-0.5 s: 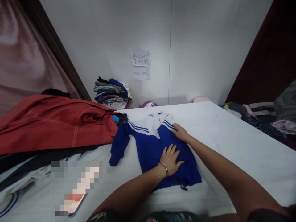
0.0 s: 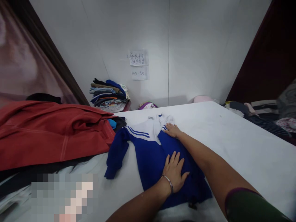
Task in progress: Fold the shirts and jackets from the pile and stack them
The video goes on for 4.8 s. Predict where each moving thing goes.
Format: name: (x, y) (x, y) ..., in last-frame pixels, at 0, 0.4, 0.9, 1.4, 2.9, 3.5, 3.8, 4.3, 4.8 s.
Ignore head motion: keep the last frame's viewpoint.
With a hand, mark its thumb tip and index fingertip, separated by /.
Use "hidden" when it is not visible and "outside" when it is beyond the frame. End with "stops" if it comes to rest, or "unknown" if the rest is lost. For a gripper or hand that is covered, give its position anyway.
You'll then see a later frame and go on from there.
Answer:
blue and white track jacket: (162, 154) (162, 154) (163, 155) (163, 154) (164, 157) (162, 158) (163, 156) (161, 160) (158, 163)
left hand: (189, 173)/(185, 159) (189, 174)/(185, 159) (189, 175)/(185, 159) (191, 173)/(186, 159) (150, 176)/(146, 166) (119, 164)/(111, 162) (111, 165)/(111, 159) (129, 173)/(138, 163) (122, 189)/(124, 169)
right hand: (164, 130)/(164, 125) (173, 119)/(174, 119) (172, 121)/(172, 118) (180, 133)/(181, 136) (202, 179)/(195, 167) (191, 189)/(185, 174) (195, 191)/(187, 176) (152, 184)/(148, 169) (127, 183)/(129, 171)

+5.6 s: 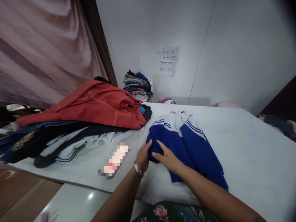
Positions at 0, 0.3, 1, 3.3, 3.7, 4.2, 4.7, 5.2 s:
blue and white track jacket: (183, 143) (182, 147) (189, 146) (192, 149) (194, 146) (190, 149) (168, 151) (169, 148)
left hand: (150, 138)/(155, 140) (153, 140)/(155, 141) (171, 156)/(168, 147) (176, 116)/(175, 117) (183, 136)/(180, 138) (188, 155)/(186, 150) (152, 156)/(154, 150) (153, 151)/(157, 147)
right hand: (154, 153)/(155, 140) (161, 136)/(155, 127) (181, 81)/(179, 76) (216, 150)/(213, 145) (213, 154)/(215, 149) (204, 162)/(207, 151) (199, 133)/(206, 128) (204, 129)/(205, 127)

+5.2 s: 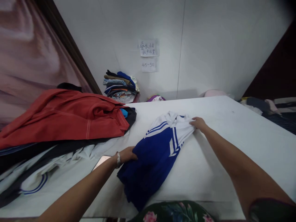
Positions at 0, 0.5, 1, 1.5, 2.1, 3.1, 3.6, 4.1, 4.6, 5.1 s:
blue and white track jacket: (156, 151) (171, 155) (172, 155) (172, 155) (175, 155) (173, 158) (161, 155) (159, 155) (160, 155) (162, 154)
left hand: (137, 160)/(142, 154) (145, 149)/(151, 147) (144, 150)/(149, 141) (144, 149)/(148, 139) (151, 159)/(151, 150) (142, 153)/(132, 149) (127, 146)/(119, 137) (139, 151)/(135, 139) (153, 161)/(152, 149) (153, 161)/(151, 150)
right hand: (190, 124)/(192, 121) (232, 150)/(238, 145) unknown

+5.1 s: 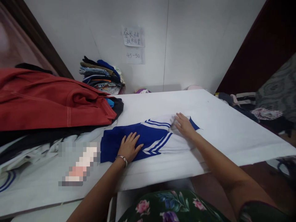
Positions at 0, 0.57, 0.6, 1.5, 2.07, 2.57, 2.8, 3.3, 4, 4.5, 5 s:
blue and white track jacket: (150, 138) (151, 137) (151, 138) (155, 137) (156, 138) (161, 135) (171, 132) (175, 132) (178, 130) (178, 133) (177, 134)
left hand: (142, 144)/(140, 135) (137, 141)/(135, 134) (133, 139)/(132, 133) (117, 131)/(109, 131) (114, 135)/(110, 128) (144, 108)/(142, 95) (177, 111)/(176, 101) (185, 112)/(181, 107) (185, 133)/(181, 124) (180, 125)/(177, 120) (165, 115)/(162, 116)
right hand: (176, 124)/(174, 117) (168, 128)/(168, 124) (168, 127)/(167, 124) (155, 140)/(154, 131) (155, 138)/(153, 129) (156, 134)/(155, 125) (178, 116)/(168, 113) (194, 118)/(180, 113) (204, 116)/(191, 119) (192, 120)/(194, 113) (192, 125)/(194, 119)

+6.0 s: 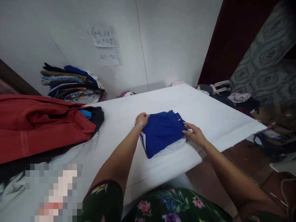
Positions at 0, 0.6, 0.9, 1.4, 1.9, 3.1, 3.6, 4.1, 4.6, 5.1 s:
blue and white track jacket: (163, 133) (161, 133) (162, 133) (163, 133) (162, 133) (162, 134) (162, 134) (163, 133) (162, 132) (156, 135)
left hand: (149, 115)/(149, 118) (155, 119)/(155, 117) (166, 135)/(162, 126) (166, 136)/(162, 127) (166, 134)/(162, 127) (156, 124)/(153, 120) (154, 123)/(151, 120) (140, 126)/(139, 127) (147, 132)/(141, 128) (139, 131)/(133, 128)
right hand: (183, 130)/(183, 123) (171, 126)/(168, 116) (163, 123)/(164, 116) (160, 122)/(160, 115) (163, 125)/(161, 117) (170, 130)/(170, 122) (166, 124)/(167, 117) unknown

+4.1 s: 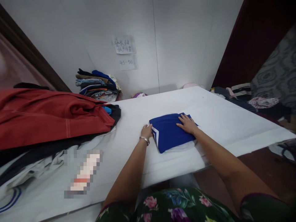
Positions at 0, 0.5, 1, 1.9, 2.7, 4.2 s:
blue and white track jacket: (173, 132) (172, 131) (166, 132) (167, 130) (166, 130) (167, 134)
left hand: (152, 123)/(150, 124) (157, 129)/(153, 125) (151, 128)/(145, 124) (154, 144)/(156, 141) (153, 146)/(155, 143) (159, 119)/(156, 119)

